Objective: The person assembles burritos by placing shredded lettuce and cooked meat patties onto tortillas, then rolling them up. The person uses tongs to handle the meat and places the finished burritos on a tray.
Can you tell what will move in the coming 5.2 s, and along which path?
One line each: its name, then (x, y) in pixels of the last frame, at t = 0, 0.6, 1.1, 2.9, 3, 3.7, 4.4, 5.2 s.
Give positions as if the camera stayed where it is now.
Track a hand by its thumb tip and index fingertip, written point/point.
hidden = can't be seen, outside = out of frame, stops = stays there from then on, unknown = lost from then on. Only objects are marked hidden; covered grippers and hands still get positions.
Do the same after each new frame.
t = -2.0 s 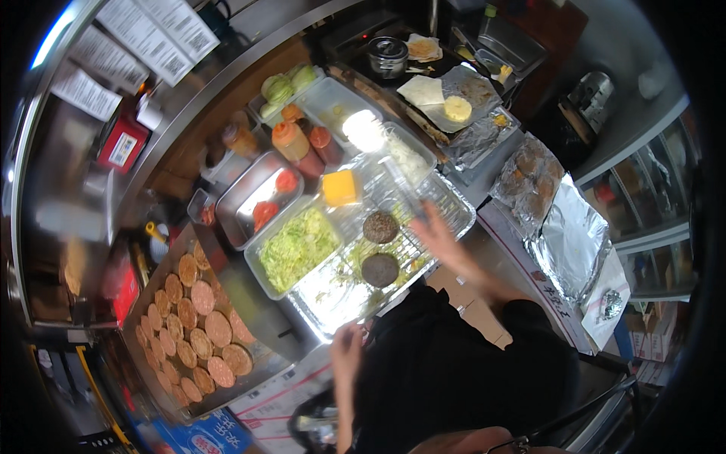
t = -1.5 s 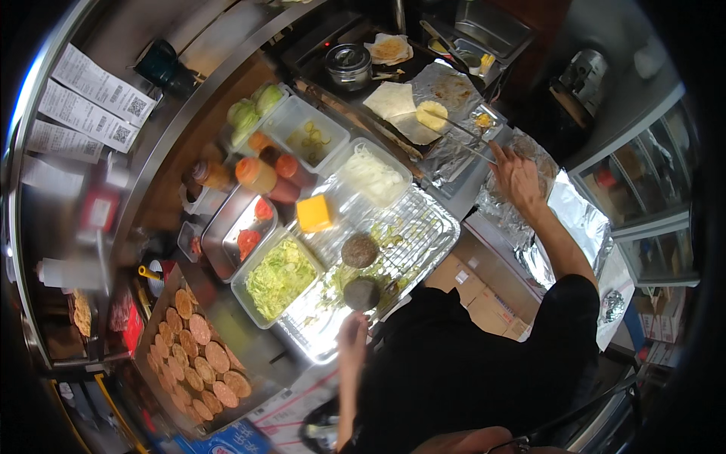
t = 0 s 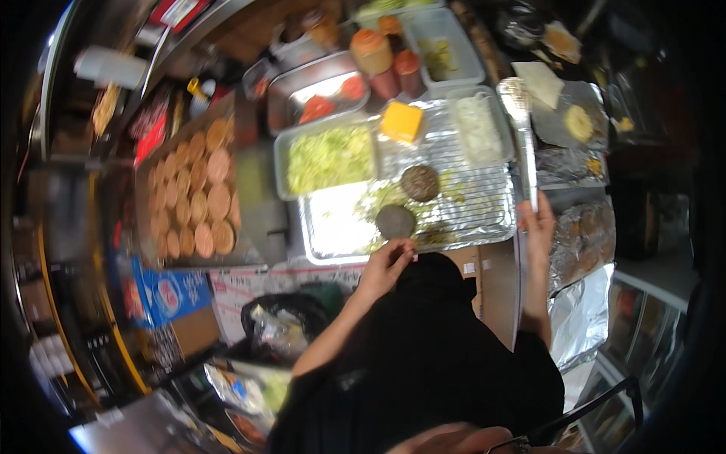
metal tongs with black grips: (525, 148) (281, 244) (247, 255) (417, 164) (417, 164) (421, 169) (411, 172) (393, 167)
left hand: (409, 254)/(409, 243) (329, 265)/(329, 255) (282, 273)/(280, 266) (321, 118)/(318, 118) (322, 117)/(320, 117) (324, 108)/(329, 110) (310, 121)/(309, 117) (345, 172)/(346, 163)
right hand: (525, 204)/(530, 190) (333, 277)/(335, 253) (330, 287)/(327, 271) (428, 226)/(440, 210) (427, 226)/(440, 210) (431, 229)/(442, 212) (424, 229)/(435, 212) (402, 230)/(421, 205)

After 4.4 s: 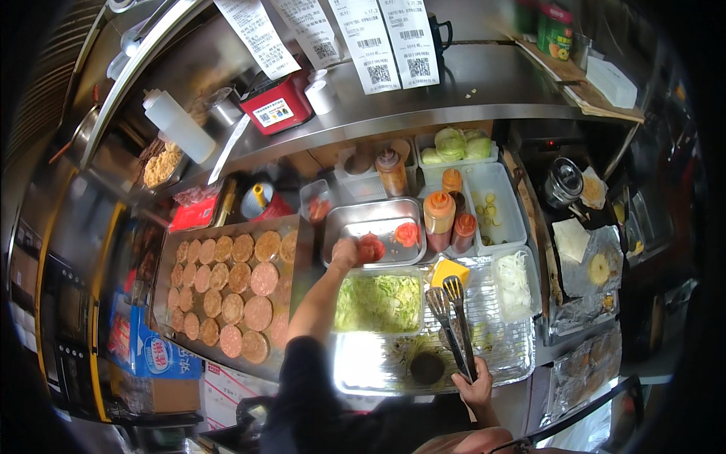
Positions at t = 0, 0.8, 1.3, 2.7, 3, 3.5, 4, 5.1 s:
metal tongs with black grips: (456, 329) (443, 324) (317, 371) (238, 347) stops
clear plastic bag of buns: (585, 369) (585, 369) (585, 369) (593, 359) (593, 365) (596, 366) stops
left hand: (359, 253)/(358, 248) (397, 322)/(398, 312) (330, 386)/(326, 379) (428, 383)/(433, 378) (482, 402)/(488, 396) (541, 394)/(553, 385) (568, 368)/(569, 368) (572, 367)/(573, 363)
right hand: (456, 376)/(467, 361) (437, 376)/(457, 355) (376, 416)/(369, 396) (565, 388)/(570, 387) (565, 390)/(567, 392) (565, 388)/(567, 389) (571, 398)/(571, 399) (580, 387)/(587, 379)

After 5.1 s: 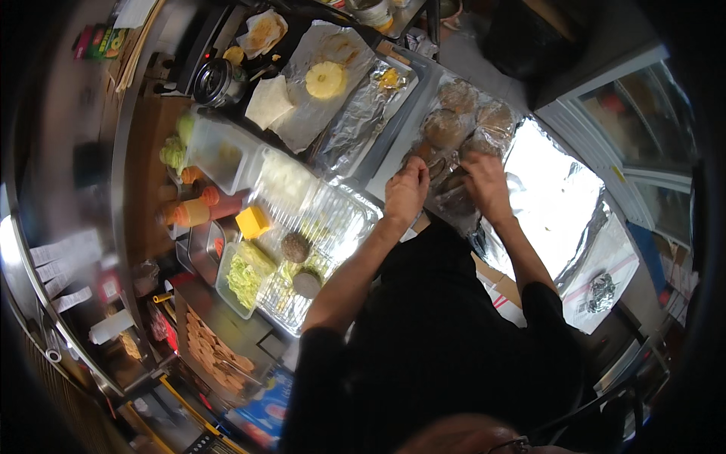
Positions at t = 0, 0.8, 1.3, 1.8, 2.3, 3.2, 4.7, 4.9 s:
clear plastic bag of buns: (463, 138) (419, 186) (377, 219) stops
dark seeded bun top: hidden (437, 183) (376, 218) (332, 247) (299, 231) (291, 227) stops
dark bun bottom: hidden hidden hidden hidden (316, 245) (332, 250) (321, 262) (321, 262)
left hand: (426, 173)/(422, 169) (408, 197)/(400, 185) (332, 298)/(327, 293) (320, 305)/(317, 302) (316, 295)/(311, 291) (324, 290)/(315, 288) (310, 293)/(299, 289) (310, 292)/(299, 287)
right hand: (472, 178)/(469, 164) (440, 177)/(440, 166) (390, 214)/(393, 208) (341, 255)/(324, 227) (308, 238)/(291, 217) (339, 251)/(324, 232) (308, 285)/(301, 273) (312, 280)/(302, 268)

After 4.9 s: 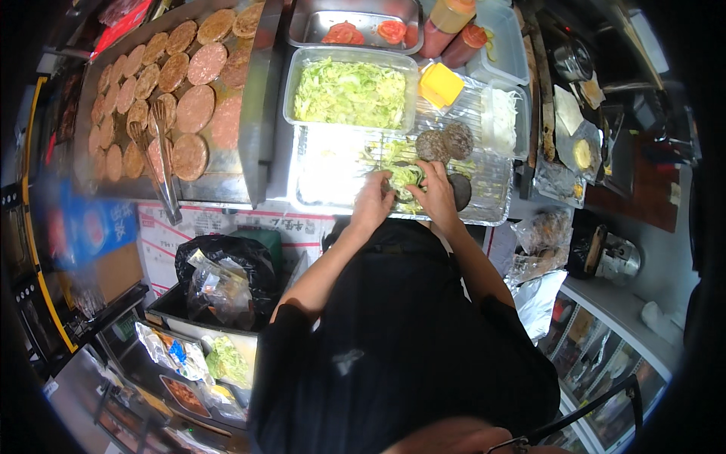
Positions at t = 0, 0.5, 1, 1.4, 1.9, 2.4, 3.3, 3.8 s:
handful of shredded lettuce: hidden hidden hidden hidden (389, 80) (468, 178) (465, 191) (457, 197)
left hand: (391, 191)/(390, 175) (378, 200)/(380, 186) (352, 219)/(348, 208) (367, 208)/(368, 197) (386, 143)/(355, 125) (341, 215)/(337, 203) (439, 209)/(454, 190) (389, 215)/(389, 203)
right hand: (410, 187)/(416, 169) (413, 152)/(413, 140) (381, 107)/(375, 96) (378, 118)/(371, 102) (386, 88)/(386, 70) (461, 185)/(463, 168) (464, 206)/(465, 189) (435, 143)/(431, 130)

